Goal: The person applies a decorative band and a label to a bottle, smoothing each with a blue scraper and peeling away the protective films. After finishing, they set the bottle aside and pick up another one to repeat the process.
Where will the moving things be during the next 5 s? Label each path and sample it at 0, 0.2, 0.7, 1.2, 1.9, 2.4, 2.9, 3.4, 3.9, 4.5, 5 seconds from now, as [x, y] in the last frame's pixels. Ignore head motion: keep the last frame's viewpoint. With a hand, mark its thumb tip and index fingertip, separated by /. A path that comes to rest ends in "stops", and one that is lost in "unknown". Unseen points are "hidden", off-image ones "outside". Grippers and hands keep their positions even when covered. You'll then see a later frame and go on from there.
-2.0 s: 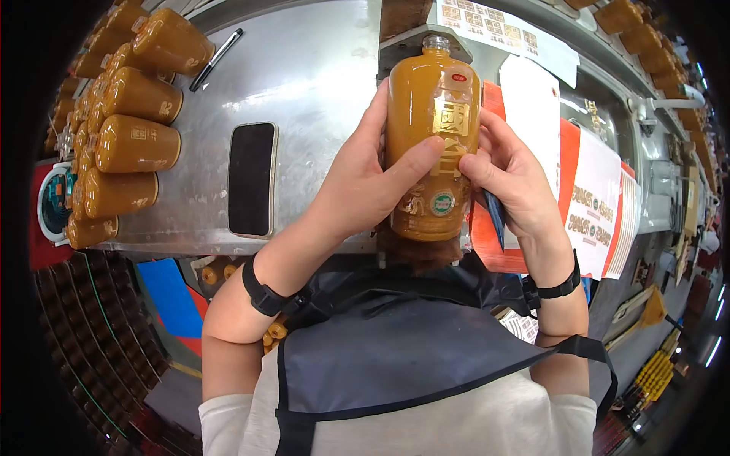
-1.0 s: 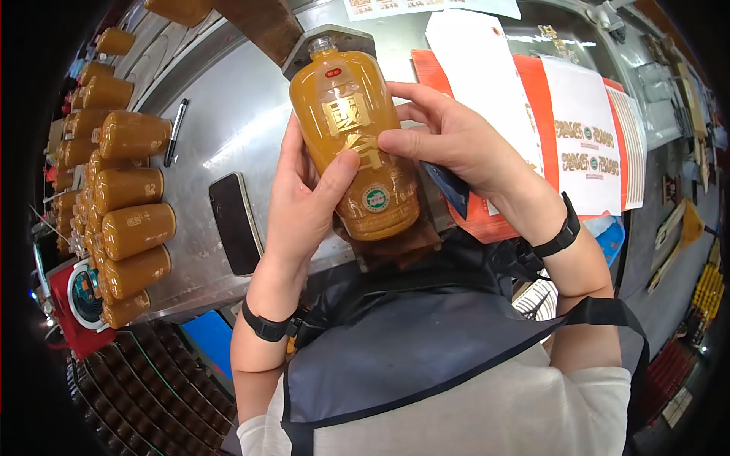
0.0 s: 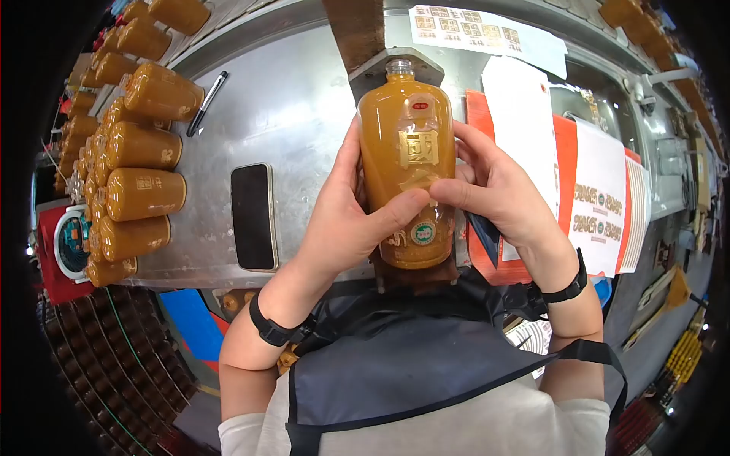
blue plastic scraper: [485, 234] [485, 232] [478, 239] [470, 245] [479, 233] [478, 235] [489, 236] [483, 238] stops
left hand: [422, 195]/[380, 113] [424, 197]/[379, 112] [422, 224]/[366, 113] [422, 230]/[361, 116] [416, 196]/[377, 112] [418, 188]/[380, 112] [420, 199]/[384, 116] [415, 192]/[385, 115] [410, 179]/[386, 118] [423, 183]/[398, 119] [387, 153]/[384, 116]
right hand: [430, 185]/[433, 123] [432, 188]/[432, 124] [420, 198]/[432, 125] [406, 208]/[422, 129] [427, 181]/[432, 120] [424, 183]/[431, 122] [441, 191]/[439, 135] [442, 187]/[437, 135] stops

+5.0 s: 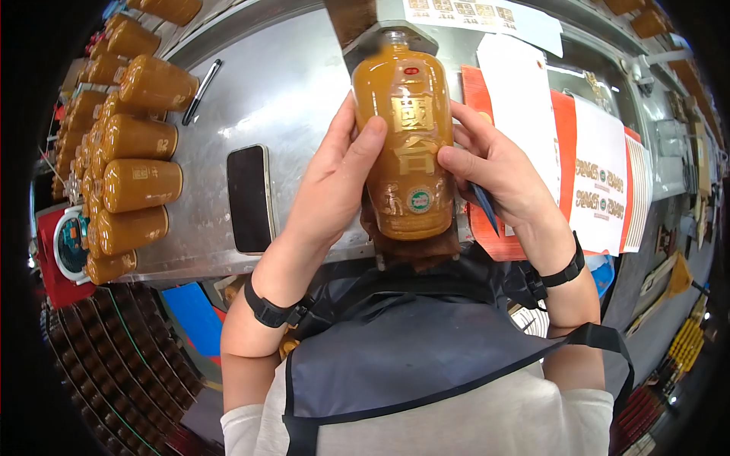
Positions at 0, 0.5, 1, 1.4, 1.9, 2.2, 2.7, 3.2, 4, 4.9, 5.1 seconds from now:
blue plastic scraper: [485, 205] [485, 203] [489, 201] [486, 201] [494, 186] [485, 170] [484, 176] [481, 177] [486, 168] [475, 168] [477, 165]
left hand: [382, 118]/[379, 87] [411, 148]/[384, 80] [363, 116]/[374, 81] [411, 159]/[377, 82] [410, 127]/[363, 71] [411, 94]/[368, 58] [406, 87]/[373, 55] [415, 85]/[406, 76] [416, 83]/[408, 72] [401, 64]/[401, 54] [390, 84]/[371, 50]
right hand: [435, 152]/[434, 106] [435, 153]/[434, 104] [439, 150]/[435, 106] [437, 153]/[432, 103] [445, 128]/[445, 79] [427, 106]/[436, 62] [426, 123]/[427, 66] [419, 124]/[431, 67] [432, 109]/[430, 67] [424, 106]/[431, 94] [425, 105]/[430, 91]

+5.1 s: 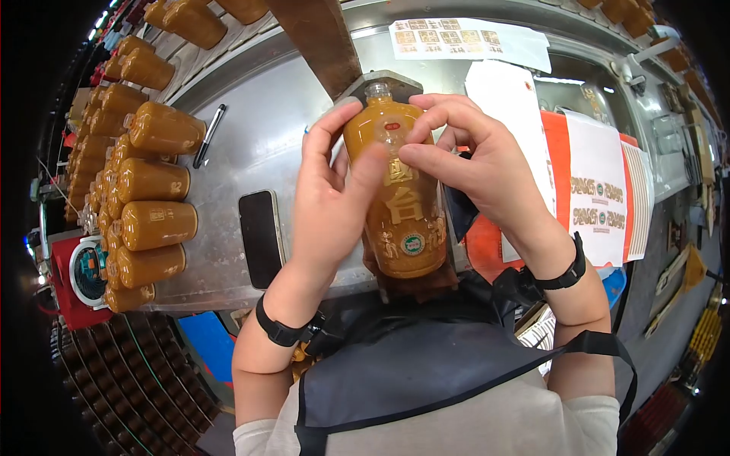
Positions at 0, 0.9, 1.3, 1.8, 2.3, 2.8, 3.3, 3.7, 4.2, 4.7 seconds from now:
amber bottle with gold characters: [397, 186] [393, 182] [395, 180] [396, 178] [398, 175] stops
blue plastic scraper: [460, 209] [457, 203] [457, 189] [461, 183] [464, 179] [477, 105] [447, 98] stops
left hand: [374, 143]/[356, 107] [395, 161]/[359, 106] [383, 130]/[371, 103] [384, 127]/[376, 104] [389, 129]/[380, 101] [394, 144]/[380, 102] [390, 138]/[381, 102] [389, 133]/[382, 103] stops
right hand: [408, 158]/[413, 142] [409, 152]/[414, 140] [400, 132]/[409, 107] [408, 128]/[402, 107] [404, 126]/[405, 109] [465, 43]/[436, 69] [437, 86]/[427, 65] [430, 90]/[419, 70] unknown

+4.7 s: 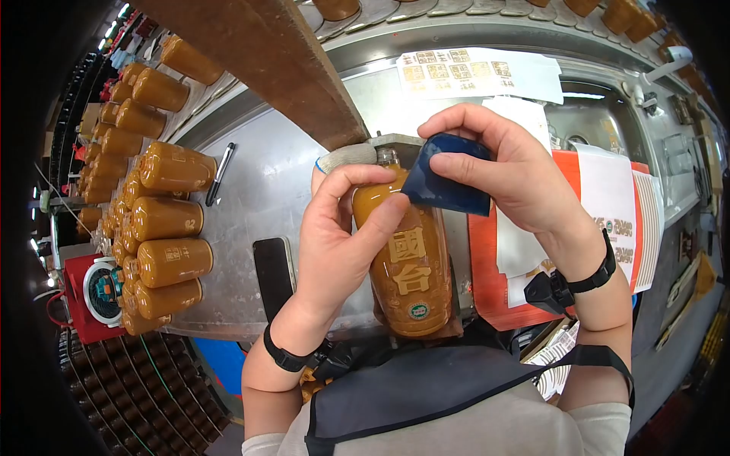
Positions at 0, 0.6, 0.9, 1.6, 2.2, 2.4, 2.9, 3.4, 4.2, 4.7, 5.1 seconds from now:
blue plastic scraper: [451, 176] [474, 164] [480, 167] [467, 159] [468, 165] [469, 181] [457, 243] [468, 223] [426, 151] [449, 140] [444, 153]
left hand: [399, 204]/[388, 178] [386, 193]/[384, 176] [390, 194]/[389, 176] [401, 210]/[388, 174] [392, 202]/[388, 174] [392, 200]/[386, 172] [383, 206]/[386, 172] [389, 209]/[383, 171] [397, 218]/[371, 170] [396, 217]/[373, 169] [408, 335]/[336, 203]
right hand: [436, 161]/[423, 136] [466, 133]/[453, 108] [473, 131]/[455, 114] [465, 148]/[453, 108] [465, 152]/[452, 115] [464, 148]/[449, 131] [411, 206]/[431, 179] [429, 169]/[425, 159] [415, 163]/[398, 123] [438, 150]/[429, 120] [436, 180]/[422, 150]

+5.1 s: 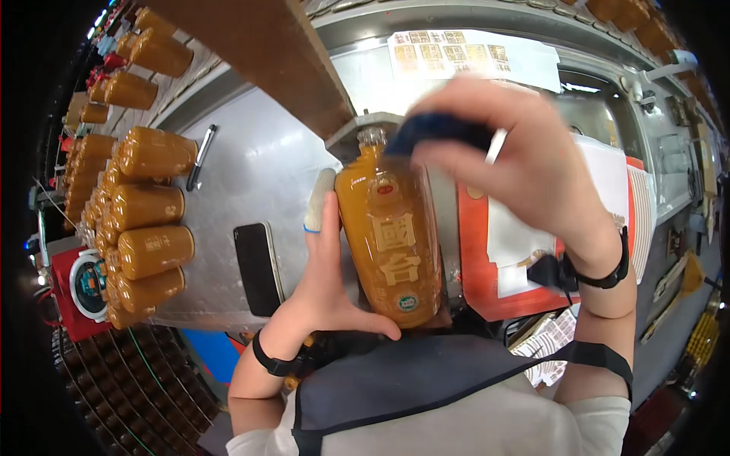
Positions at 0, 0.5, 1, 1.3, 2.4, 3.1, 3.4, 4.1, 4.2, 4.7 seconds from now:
amber bottle with gold characters: [391, 233] [390, 228] [386, 246] [387, 249] [388, 224] [385, 224] [380, 233] [372, 220] stops
blue plastic scraper: [439, 135] [382, 286] [381, 297] [392, 290] [430, 265] [446, 226] [448, 256] [479, 173] [477, 169] [427, 148]
left hand: [395, 327]/[318, 187] [401, 311]/[331, 207] [399, 321]/[334, 215] [403, 317]/[325, 218] [393, 303]/[332, 204] [394, 301]/[334, 206] [389, 291]/[323, 182] [367, 189]/[366, 149] stops
right hand: [429, 163]/[414, 129] [417, 312]/[393, 304] [400, 304]/[375, 294] [387, 318]/[363, 314] [430, 277]/[436, 249] [451, 238]/[435, 217] [476, 261]/[441, 250] [476, 188]/[486, 138] [476, 180]/[484, 134] [431, 152]/[422, 106]

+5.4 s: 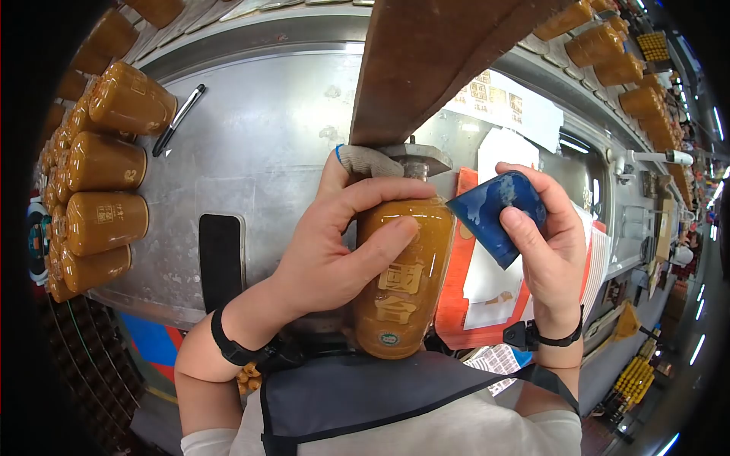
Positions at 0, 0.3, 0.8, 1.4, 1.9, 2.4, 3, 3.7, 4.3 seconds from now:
amber bottle with gold characters: [403, 269] [402, 269] [398, 267] [399, 268] [401, 267] [401, 266] [398, 269] [387, 283] [387, 283]
blue plastic scraper: [498, 214] [498, 215] [441, 261] [489, 184] [509, 208] [498, 218] [485, 226] [480, 215] [482, 211]
left hand: [407, 232]/[422, 197] [404, 231]/[424, 195] [405, 324]/[361, 173] [408, 323]/[361, 174] [404, 320]/[363, 175] [402, 319]/[366, 174] [396, 281]/[384, 184] [391, 252]/[392, 239] [394, 256]/[391, 245]
right hand: [504, 214]/[504, 168] [504, 214]/[504, 168] [435, 281]/[438, 239] [479, 184]/[483, 149] [506, 207]/[505, 177] [495, 219]/[496, 187] [481, 231]/[479, 195] [477, 224]/[474, 177] [481, 217]/[482, 167]

